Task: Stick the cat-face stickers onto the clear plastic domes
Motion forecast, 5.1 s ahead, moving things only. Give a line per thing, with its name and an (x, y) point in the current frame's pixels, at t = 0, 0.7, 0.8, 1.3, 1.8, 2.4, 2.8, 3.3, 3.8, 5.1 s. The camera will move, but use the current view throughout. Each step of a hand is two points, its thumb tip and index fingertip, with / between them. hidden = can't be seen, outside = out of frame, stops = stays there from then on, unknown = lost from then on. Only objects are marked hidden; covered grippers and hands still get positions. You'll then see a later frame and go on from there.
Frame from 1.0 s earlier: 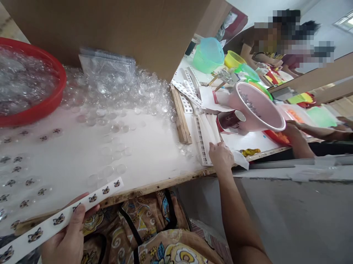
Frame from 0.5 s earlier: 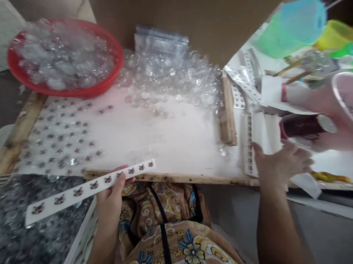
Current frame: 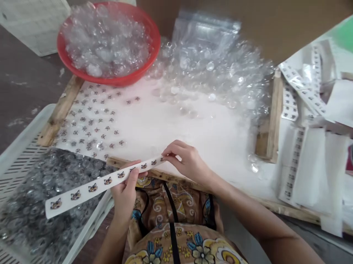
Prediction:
white strip of cat-face stickers: (112, 180) (105, 185) (107, 185) (112, 187) (108, 186) (108, 187) (109, 186) (104, 192) (104, 191) (113, 182)
small cat-face sticker: (163, 158) (150, 163) (158, 151) (147, 154) (142, 144) (138, 145) stops
small cat-face sticker: (154, 162) (145, 165) (147, 167) (151, 174) (147, 172) (147, 171) (147, 171) (157, 161) (146, 151) (141, 151)
left hand: (136, 169)/(136, 162) (127, 172)/(131, 167) (128, 174)/(132, 169) (133, 177)/(137, 172) (129, 176)/(133, 171) (131, 176)/(134, 171) (132, 175)/(136, 171) (127, 182)/(130, 176) (127, 184)/(130, 178) (130, 174)/(137, 169)
right hand: (164, 155)/(161, 158) (158, 157)/(157, 162) (162, 147)/(163, 151) (154, 151)/(154, 151) (149, 140)/(144, 139) (149, 170)/(148, 171) (149, 171)/(148, 174) (161, 159)/(162, 160) (150, 150)/(147, 151) (144, 172)/(142, 177)

